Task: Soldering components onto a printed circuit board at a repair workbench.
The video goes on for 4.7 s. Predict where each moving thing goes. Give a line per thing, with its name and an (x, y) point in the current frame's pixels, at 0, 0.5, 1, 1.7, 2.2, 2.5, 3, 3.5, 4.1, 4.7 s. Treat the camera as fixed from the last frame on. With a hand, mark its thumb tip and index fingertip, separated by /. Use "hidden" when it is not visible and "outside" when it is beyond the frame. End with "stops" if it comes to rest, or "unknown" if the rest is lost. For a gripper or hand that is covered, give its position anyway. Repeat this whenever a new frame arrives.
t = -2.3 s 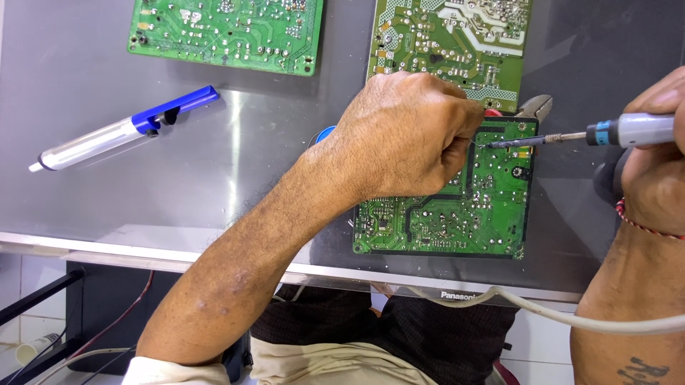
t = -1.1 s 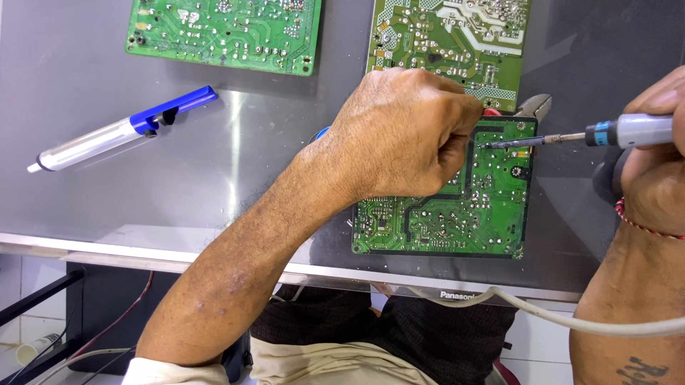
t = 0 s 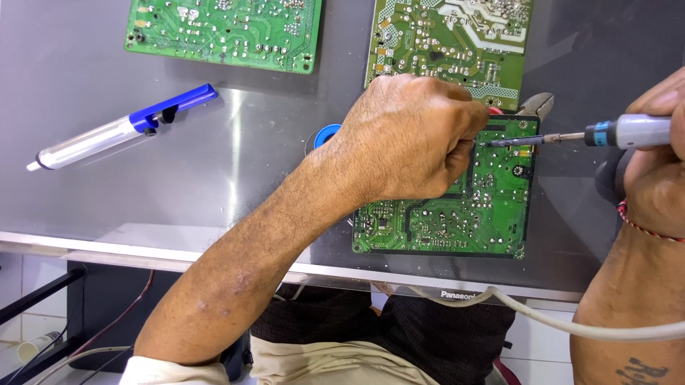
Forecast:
grey soldering iron: (600, 134) (599, 135) (600, 135) (603, 135) (609, 132) (630, 130) (628, 114) (612, 126) (592, 115) (593, 115)
thin solder wire: (476, 141) (477, 144) (477, 142) (472, 133) (471, 131) (472, 122) (509, 70) (535, 59) (502, 125) (516, 126)
left hand: (446, 140)/(450, 145) (443, 146)/(443, 153) (441, 142)/(446, 149) (439, 136)/(444, 142) (438, 133)/(444, 140) (437, 131)/(448, 133) (497, 72)/(487, 63) (509, 64)/(504, 78) (482, 123)/(483, 129) (501, 122)/(499, 121)
right hand: outside/(649, 109) (684, 98)/(646, 107) (684, 99)/(645, 108) outside/(652, 110) outside/(659, 115) outside/(677, 135) outside outside (669, 80)/(636, 91) (670, 84)/(637, 97)

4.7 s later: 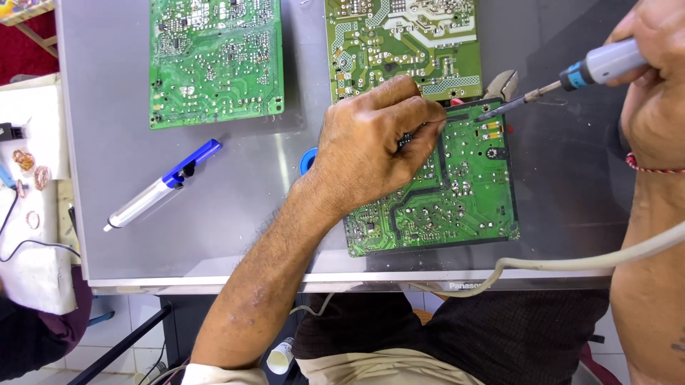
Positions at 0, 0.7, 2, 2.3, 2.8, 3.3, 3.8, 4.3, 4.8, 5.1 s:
grey soldering iron: (576, 77) (572, 78) (576, 78) (587, 72) (582, 75) (583, 76) (605, 72) (605, 64) (560, 83) (562, 82)
thin solder wire: (452, 119) (451, 119) (427, 102) (425, 104) (426, 105) (425, 106) (424, 105) (403, 113) (404, 117) (400, 119)
left hand: (434, 118)/(437, 117) (436, 119)/(439, 117) (411, 103)/(413, 102) (406, 108)/(405, 111) (407, 112)/(401, 115) (407, 112)/(402, 115) (403, 112)/(399, 115) (374, 118)/(379, 128) (380, 128)/(384, 131) (373, 129)/(379, 133)
right hand: (648, 25)/(620, 46) (643, 25)/(616, 46) (639, 22)/(622, 40) (660, 21)/(631, 42) (655, 22)/(624, 39) (649, 22)/(626, 37) (652, 34)/(640, 64) (630, 45)/(633, 75) (628, 55)/(599, 60) (625, 47)/(602, 61)

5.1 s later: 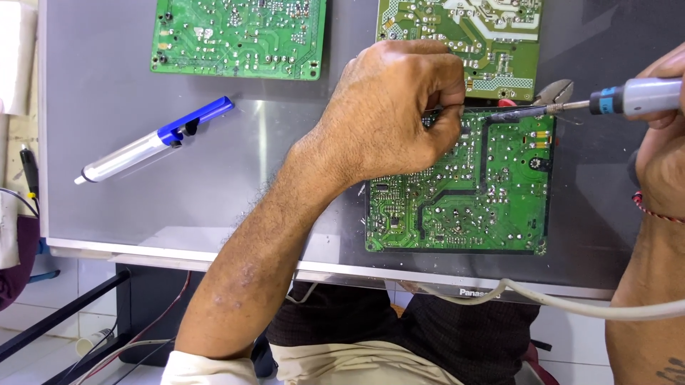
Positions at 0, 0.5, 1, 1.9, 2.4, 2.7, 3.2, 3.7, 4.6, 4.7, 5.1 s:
grey soldering iron: (606, 102) (604, 103) (611, 100) (609, 102) (611, 101) (610, 100) (611, 100) (614, 98) (632, 94) (638, 93) (619, 93)
right hand: (684, 76)/(651, 87) (684, 78)/(646, 87) outside/(656, 80) outside/(657, 84) outside/(657, 93) outside/(656, 83) outside/(660, 86) outside/(659, 83) (680, 86)/(680, 111) outside/(683, 102) outside/(664, 84)

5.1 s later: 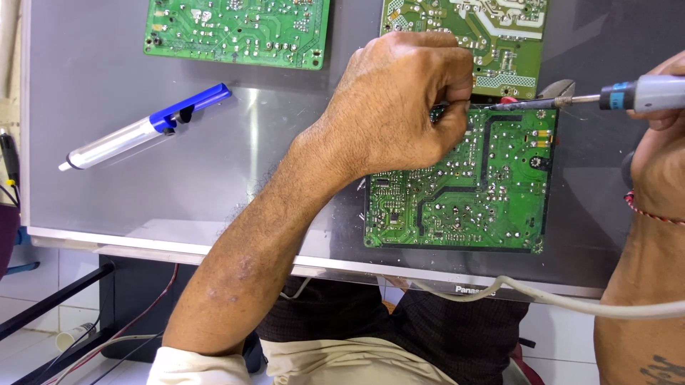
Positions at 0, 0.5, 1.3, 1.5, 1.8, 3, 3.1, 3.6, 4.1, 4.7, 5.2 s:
grey soldering iron: (616, 96) (639, 108) (614, 118) (610, 120) (599, 131) (590, 130) (594, 132) (594, 130) (590, 131) stops
thin solder wire: (476, 103) (469, 98) (468, 113) (449, 124) (458, 157) (461, 163) stops
left hand: (442, 108)/(444, 111) (437, 100)/(438, 113) (441, 115)/(446, 123) (424, 123)/(430, 137) (422, 153)/(432, 166) (433, 165)/(439, 172) (435, 168)/(442, 175) (427, 169)/(436, 181) stops
right hand: outside/(660, 88) (680, 105)/(666, 107) outside/(654, 117) (683, 96)/(646, 116) (681, 103)/(634, 101) (669, 79)/(639, 98) (669, 74)/(641, 104) (663, 79)/(638, 99) (664, 81)/(633, 100) (662, 82)/(634, 98) (662, 93)/(635, 103)

